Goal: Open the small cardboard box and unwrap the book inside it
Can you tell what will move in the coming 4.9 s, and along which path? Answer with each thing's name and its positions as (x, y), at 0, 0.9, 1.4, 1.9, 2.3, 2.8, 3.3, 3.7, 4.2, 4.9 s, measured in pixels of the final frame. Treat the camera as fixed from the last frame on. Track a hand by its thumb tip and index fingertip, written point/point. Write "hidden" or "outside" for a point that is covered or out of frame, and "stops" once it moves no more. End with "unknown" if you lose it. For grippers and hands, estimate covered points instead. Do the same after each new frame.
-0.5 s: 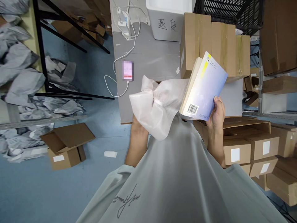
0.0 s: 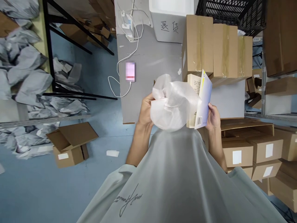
paperback book: (200, 100) (193, 91) (205, 90) (207, 92) (200, 95) (197, 97) (222, 79) (211, 84) (207, 88) (214, 74)
white foam wrapping sheet: (171, 103) (166, 95) (186, 99) (183, 103) (184, 106) (181, 110) (174, 119) (168, 98) (190, 106) (167, 94)
left hand: (168, 102)/(161, 103) (165, 98)/(160, 96) (182, 98)/(169, 102) (189, 106)/(180, 98) (187, 108)/(182, 111) (183, 114)/(182, 114) (174, 120)/(172, 123) (170, 110)/(164, 107) (197, 116)/(193, 107) (168, 104)/(161, 97)
right hand: (208, 102)/(206, 104) (204, 96)/(201, 97) (212, 99)/(207, 101) (214, 103)/(209, 103) (210, 102)/(206, 104) (207, 101)/(203, 102) (231, 90)/(223, 88) (227, 90)/(213, 88) (219, 90)/(206, 90) (224, 81)/(210, 81)

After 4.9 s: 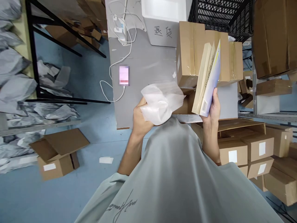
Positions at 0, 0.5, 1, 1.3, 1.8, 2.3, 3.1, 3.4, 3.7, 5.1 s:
paperback book: (207, 79) (198, 90) (199, 97) (194, 101) (195, 98) (201, 94) (210, 99) (207, 99) (205, 99) (209, 104)
white foam wrapping sheet: (161, 102) (168, 104) (173, 109) (177, 112) (170, 116) (155, 104) (175, 104) (175, 104) (175, 104) (173, 103)
left hand: (163, 111)/(156, 103) (175, 111)/(173, 105) (176, 106)/(176, 107) (186, 111)/(180, 108) (178, 117)/(173, 115) (153, 101)/(151, 98) (173, 96)/(171, 93) (157, 86)/(169, 85) (152, 87)/(168, 85) (172, 100)/(175, 101)
right hand: (217, 87)/(204, 86) (211, 94)/(201, 93) (211, 100)/(204, 100) (206, 102)/(202, 108) (206, 101)/(201, 105) (209, 99)/(205, 101) (216, 102)/(213, 105) (216, 101)/(212, 107) (214, 100)/(211, 106) (213, 105)/(213, 109)

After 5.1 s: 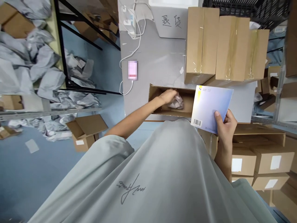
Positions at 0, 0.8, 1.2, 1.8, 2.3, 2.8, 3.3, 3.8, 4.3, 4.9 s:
paperback book: (211, 110) (174, 109) (144, 118) (162, 116) (181, 111) (181, 108) (182, 106) (187, 95) (180, 95) (180, 94)
white foam wrapping sheet: (176, 102) (119, 110) (118, 111) (140, 105) (145, 98) stops
left hand: (176, 99)/(179, 100) (100, 110)/(99, 108) (105, 113)/(107, 109) (129, 104)/(131, 103) (130, 98)/(146, 100) (167, 108)/(172, 100) (157, 99)/(168, 102) (155, 93)/(168, 102) (162, 106)/(173, 101) (181, 119)/(185, 111)
right hand: (216, 111)/(216, 115) (175, 114)/(184, 113) (143, 123)/(156, 120) (162, 122)/(172, 122) (181, 119)/(185, 118) (191, 114)/(182, 114) (192, 111)/(191, 107) (194, 107)/(194, 100) (188, 103)/(189, 93) (180, 109)/(181, 100)

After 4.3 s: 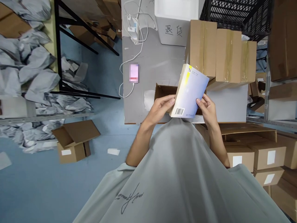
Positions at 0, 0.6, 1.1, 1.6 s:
paperback book: (189, 92) (189, 91) (191, 84) (191, 62)
left hand: (177, 100)/(183, 98) (191, 114)/(193, 107) (162, 93)/(167, 95) (179, 76)/(180, 74)
right hand: (196, 99)/(194, 91) (190, 105)/(189, 98) (202, 92)/(197, 89) (199, 74)/(194, 73)

